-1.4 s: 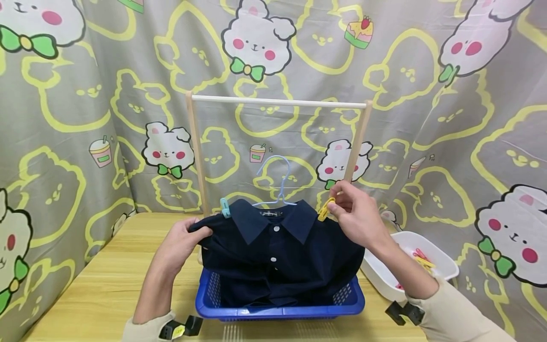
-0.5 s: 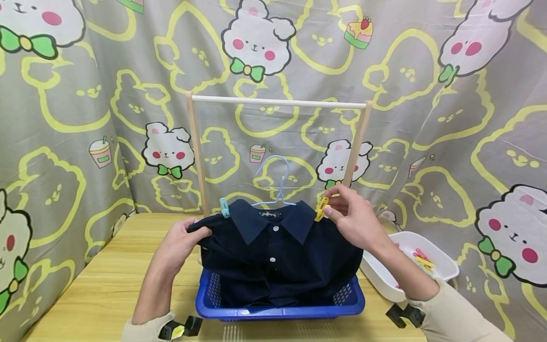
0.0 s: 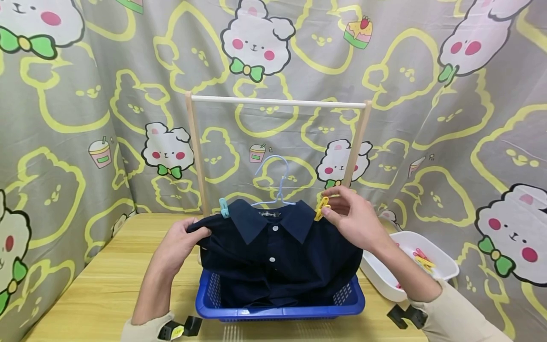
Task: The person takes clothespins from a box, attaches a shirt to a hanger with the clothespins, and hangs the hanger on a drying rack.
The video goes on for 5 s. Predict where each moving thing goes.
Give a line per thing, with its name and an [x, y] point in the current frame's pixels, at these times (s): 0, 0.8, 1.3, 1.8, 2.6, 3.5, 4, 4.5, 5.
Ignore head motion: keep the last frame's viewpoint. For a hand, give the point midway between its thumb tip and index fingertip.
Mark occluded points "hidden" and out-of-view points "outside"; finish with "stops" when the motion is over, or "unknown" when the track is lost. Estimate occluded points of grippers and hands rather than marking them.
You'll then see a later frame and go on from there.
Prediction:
navy shirt on light blue hanger: [279, 255] [277, 254] [276, 254] [276, 252] [276, 251] [277, 246] [280, 240] [286, 234] [288, 232]
yellow clothespin: [321, 209] [319, 208] [320, 208] [319, 206] [322, 204] [325, 199] [332, 190] [344, 181] [347, 181]
left hand: [207, 235] [204, 234] [203, 235] [204, 234] [209, 227] [204, 220] [200, 213] [200, 214] [198, 217]
right hand: [325, 204] [327, 224] [330, 229] [330, 230] [341, 232] [342, 226] [349, 216] [359, 209] [365, 211]

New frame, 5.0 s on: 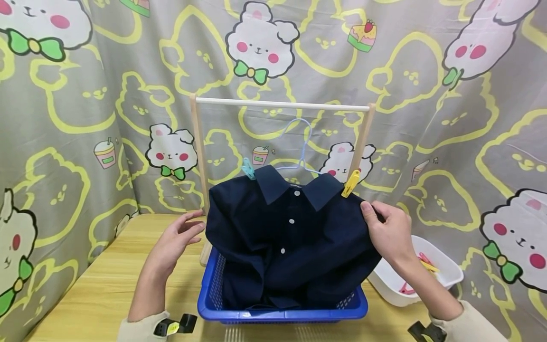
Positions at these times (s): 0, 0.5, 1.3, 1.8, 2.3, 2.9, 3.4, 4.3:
navy shirt on light blue hanger: [291, 235] [290, 237] [289, 240] [289, 241] [289, 241] [288, 241] [289, 239] [311, 217]
yellow clothespin: [351, 183] [349, 186] [346, 189] [346, 189] [346, 190] [345, 189] [346, 187] [382, 138]
left hand: [201, 218] [196, 216] [181, 154] [196, 136] [203, 143] stops
right hand: [369, 214] [366, 217] [363, 217] [365, 219] [365, 219] [364, 220] [365, 216] [403, 172]

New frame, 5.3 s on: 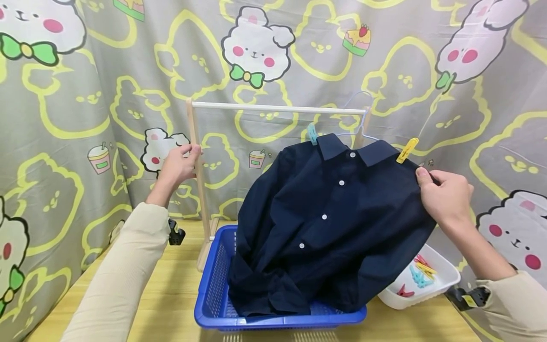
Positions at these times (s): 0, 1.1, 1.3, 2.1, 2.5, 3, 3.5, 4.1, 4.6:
yellow clothespin: [408, 150] [404, 159] [403, 161] [401, 165] stops
left hand: [199, 148] [200, 148] [200, 148] [200, 148] [198, 157] [199, 198] [206, 232] [214, 247] [218, 252]
right hand: [426, 179] [421, 182] [418, 185] [420, 193] [416, 191] stops

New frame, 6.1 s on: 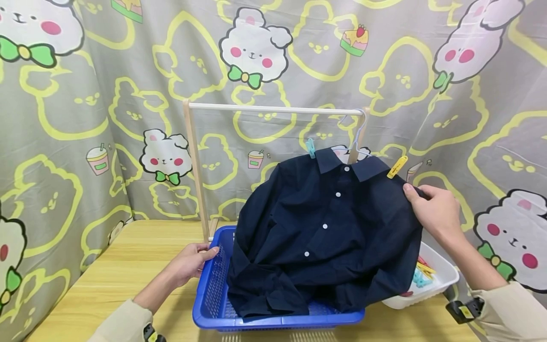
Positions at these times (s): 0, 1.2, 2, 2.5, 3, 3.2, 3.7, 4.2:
right hand: [413, 192] [417, 178] [342, 187] [272, 211] [225, 244] [221, 255] [238, 281] [261, 284]

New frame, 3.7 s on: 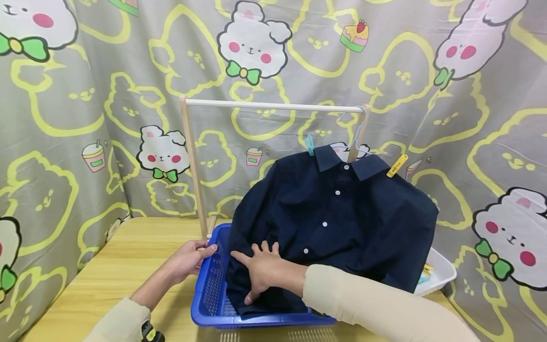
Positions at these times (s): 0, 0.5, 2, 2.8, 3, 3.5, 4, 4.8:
navy shirt on light blue hanger: [330, 228] [334, 228] [342, 231] [346, 233] stops
right hand: [237, 279] [260, 282] [290, 290] [295, 292] [294, 291] [293, 289] [294, 288] [296, 279]

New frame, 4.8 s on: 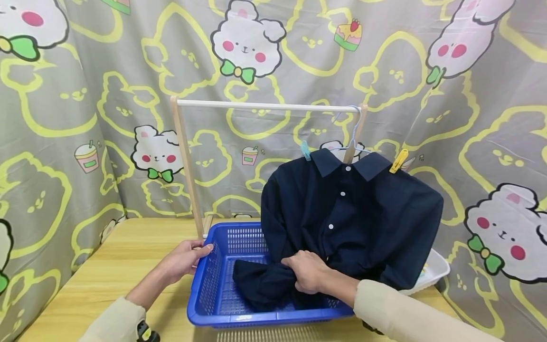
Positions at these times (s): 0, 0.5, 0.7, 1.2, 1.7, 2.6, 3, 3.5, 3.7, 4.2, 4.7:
navy shirt on light blue hanger: [344, 230] [343, 223] [343, 221] [345, 218] [348, 217] [346, 222] [345, 224] [347, 226] stops
blue plastic basket: [273, 276] [273, 276] [273, 276] [273, 276] [271, 276] [231, 276] [213, 276] [204, 277] [205, 277] [205, 278] [209, 276]
left hand: [212, 250] [212, 250] [212, 250] [213, 250] [210, 251] [169, 248] [150, 249] [141, 251] [142, 252] [142, 252] [146, 250]
right hand: [292, 278] [294, 257] [294, 248] [299, 222] [307, 210] [313, 205] [317, 207] [321, 214] [319, 222] [315, 246] [314, 258]

